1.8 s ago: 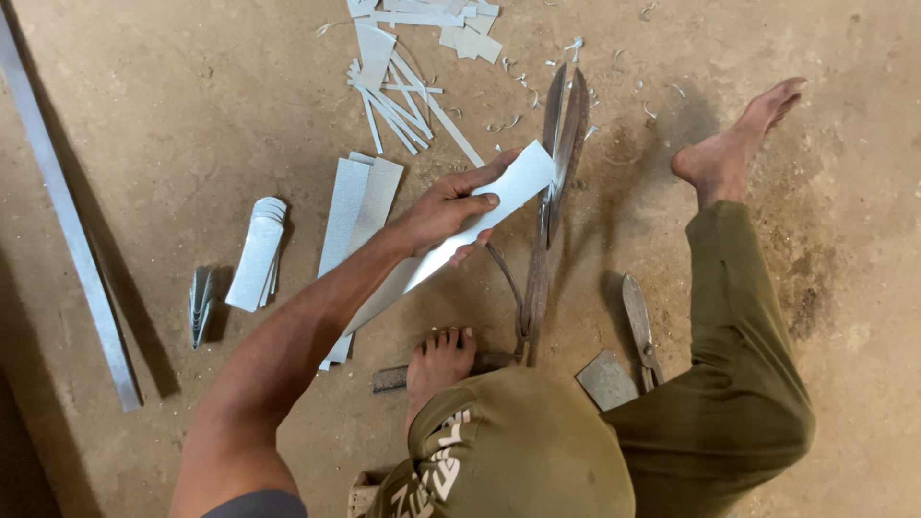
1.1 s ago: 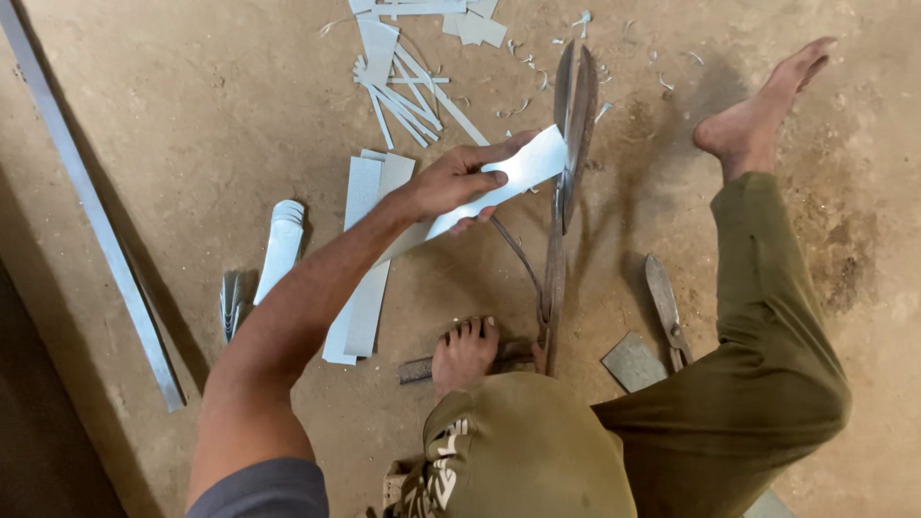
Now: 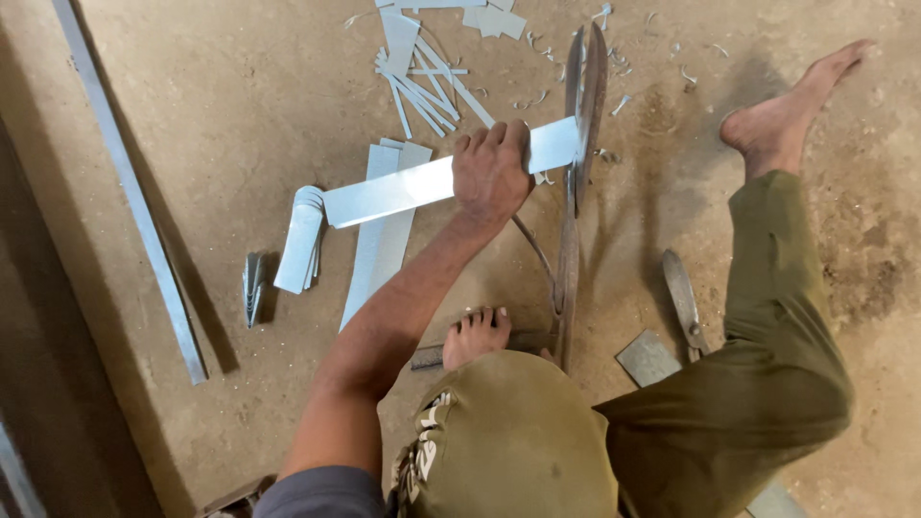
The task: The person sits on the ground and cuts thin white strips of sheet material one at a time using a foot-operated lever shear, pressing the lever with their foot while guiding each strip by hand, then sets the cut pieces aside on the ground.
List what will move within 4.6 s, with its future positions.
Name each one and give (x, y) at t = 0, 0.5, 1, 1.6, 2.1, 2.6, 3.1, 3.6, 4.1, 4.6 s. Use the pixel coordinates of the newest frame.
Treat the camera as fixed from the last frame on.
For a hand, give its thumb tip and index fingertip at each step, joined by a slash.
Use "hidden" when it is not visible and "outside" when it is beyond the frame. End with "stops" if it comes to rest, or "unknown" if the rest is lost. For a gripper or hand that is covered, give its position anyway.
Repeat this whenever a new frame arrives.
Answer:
large iron lever shears: (571, 204) (572, 208) (566, 209) (563, 216) (563, 218) (557, 211) (580, 198) (594, 196) (586, 204) (578, 201)
bunch of long metal strips: (452, 176) (445, 139) (445, 118) (444, 100) (450, 77) (432, 29) (152, 262) (196, 260) (207, 287) (207, 287)
left hand: (518, 142)/(516, 144) (521, 127)/(517, 127) (525, 110)/(519, 116) (521, 119)/(516, 120) (529, 112)/(525, 110) (524, 107)/(521, 102) (195, 212)/(164, 237) (223, 208)/(177, 221) (418, 233)/(361, 200) (407, 236)/(355, 201)
right hand: (782, 55)/(870, 43) (785, 52)/(866, 45) (788, 48)/(825, 45) (546, 389)/(537, 367) (544, 377)/(535, 356) (589, 292)/(637, 273) (450, 344)/(473, 303) (511, 344)/(545, 311) (539, 350)/(584, 325) (532, 345)/(580, 319)

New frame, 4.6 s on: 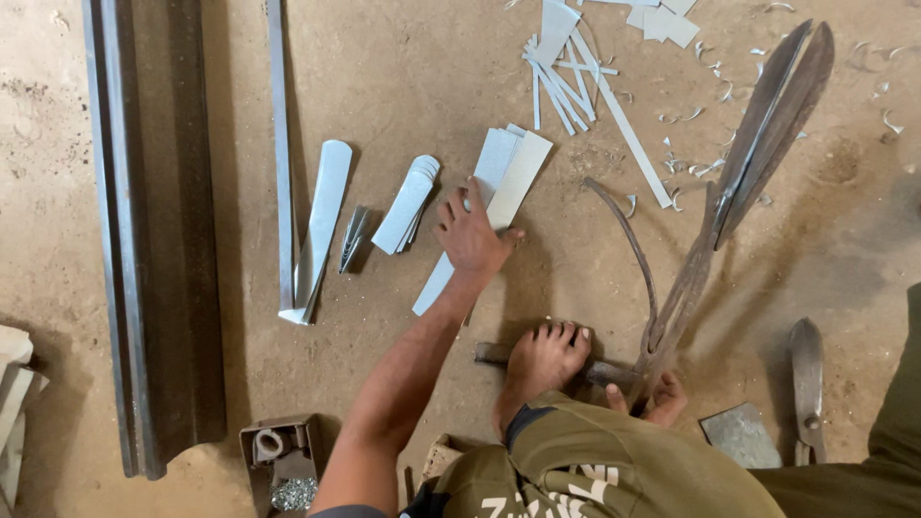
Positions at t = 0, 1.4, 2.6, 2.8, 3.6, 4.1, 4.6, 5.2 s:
bunch of long metal strips: (497, 209) (470, 211) (535, 152) (539, 153) (544, 160) (538, 166) (521, 169) (508, 204)
left hand: (511, 230)/(471, 182) (488, 217)/(460, 192) (575, 210)/(545, 105) (583, 205)/(552, 100) (577, 211)/(556, 101) (575, 203)/(560, 114) (563, 204)/(552, 109) (532, 225)/(530, 150)
right hand: (611, 378)/(673, 368) (627, 383)/(691, 373) (536, 296)/(550, 235) (541, 295)/(554, 233) (544, 296)/(557, 239) (544, 301)/(558, 240) (539, 310)/(555, 241) (531, 283)/(535, 255)

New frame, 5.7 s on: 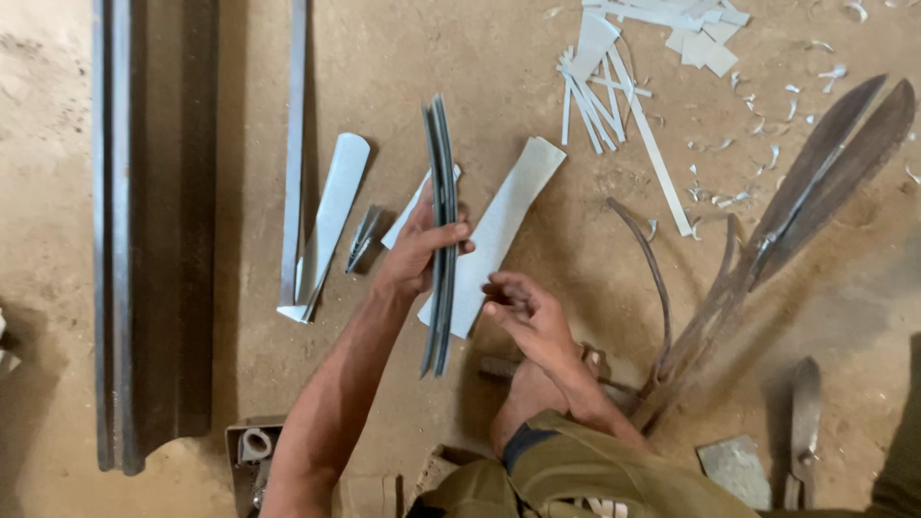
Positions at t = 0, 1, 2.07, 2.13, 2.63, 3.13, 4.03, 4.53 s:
large iron lever shears: (745, 270) (745, 270) (745, 270) (745, 270) (745, 270) (745, 270) (748, 272) (708, 290)
bunch of long metal strips: (443, 237) (571, 230) (581, 199) (605, 185) outside outside hidden (615, 274)
left hand: (466, 230)/(453, 171) (590, 222)/(593, 157) (624, 203)/(580, 106) (659, 188)/(602, 74) unknown
right hand: (482, 305)/(490, 272) (576, 319)/(582, 275) (573, 317)/(585, 259) (592, 305)/(603, 244) outside (888, 75)/outside (718, 227)/(836, 196) outside

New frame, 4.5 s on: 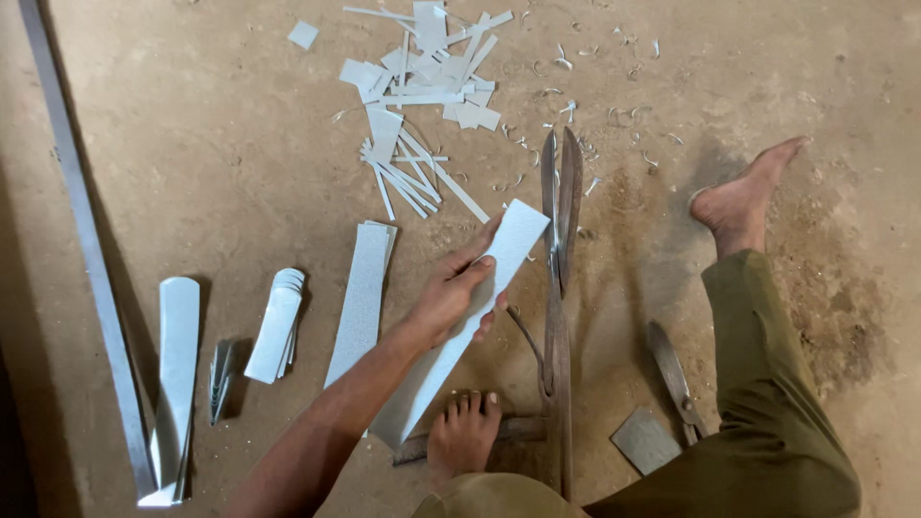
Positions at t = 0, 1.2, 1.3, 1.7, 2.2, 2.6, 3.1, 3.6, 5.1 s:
large iron lever shears: (557, 295) (557, 298) (557, 291) (555, 302) (557, 310) (551, 291) (551, 295) (548, 297) (534, 297)
bunch of long metal strips: (460, 319) (466, 302) (464, 300) (467, 292) (466, 274) (452, 273) (440, 255) (428, 224) (441, 151)
left hand: (489, 259)/(501, 217) (502, 259)/(515, 221) (504, 254)/(520, 214) (499, 260)/(515, 221) (491, 258)/(513, 225) (514, 266)/(502, 209) (497, 228)/(493, 230) (493, 212)/(490, 216) (509, 199)/(502, 195)
right hand: (792, 134)/(783, 150) (745, 152)/(777, 156) (711, 168)/(789, 151) (702, 191)/(793, 156) (709, 176)/(784, 166) (714, 165)/(777, 158) (712, 170)/(758, 168) (711, 167)/(742, 170) (522, 478)/(514, 484)

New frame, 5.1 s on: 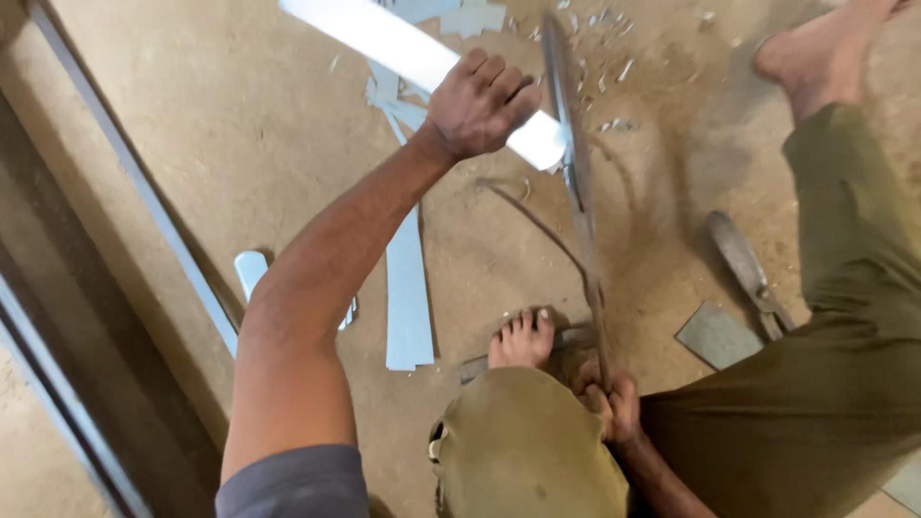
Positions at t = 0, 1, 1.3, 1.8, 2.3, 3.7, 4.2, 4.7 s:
large iron lever shears: (580, 204) (574, 185) (577, 185) (583, 194) (609, 187) (563, 200) stops
bunch of long metal strips: (429, 69) (268, 309) (254, 350) (245, 361) (236, 367) stops
bunch of long metal strips: (407, 281) (407, 281) (407, 281) (407, 281) (407, 281) (399, 263) (401, 269) (400, 229)
left hand: (526, 103)/(516, 101) (313, 226)/(296, 233) (270, 309)/(252, 326) (295, 282)/(239, 285) (435, 257)/(385, 244) (424, 281)/(382, 260) (432, 287)/(389, 265) (415, 216)/(402, 175)
right hand: (587, 384)/(581, 389) (561, 295)/(546, 298) (544, 301)/(531, 307) (528, 303)/(522, 301) (616, 338)/(639, 310) (422, 218)/(417, 173) (416, 233)/(415, 207) (452, 324)/(444, 268)

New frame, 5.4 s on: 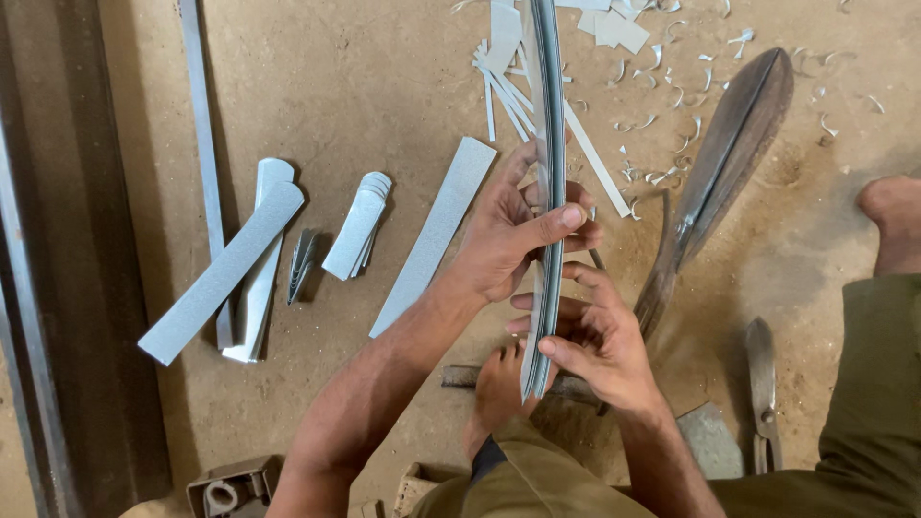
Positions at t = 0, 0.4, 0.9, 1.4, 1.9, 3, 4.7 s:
bunch of long metal strips: (551, 199) (560, 205) (557, 205) (547, 208) (530, 216) (476, 204) (868, 17)
left hand: (571, 212)/(562, 151) (577, 220)/(565, 159) (572, 220)/(559, 163) (563, 221)/(552, 167) (546, 224)/(550, 154) (493, 212)/(486, 149) outside
right hand: (541, 342)/(553, 267) (547, 344)/(558, 273) (545, 344)/(556, 277) (541, 346)/(548, 277) (534, 356)/(543, 272) (485, 346)/(496, 274) (760, 50)/outside

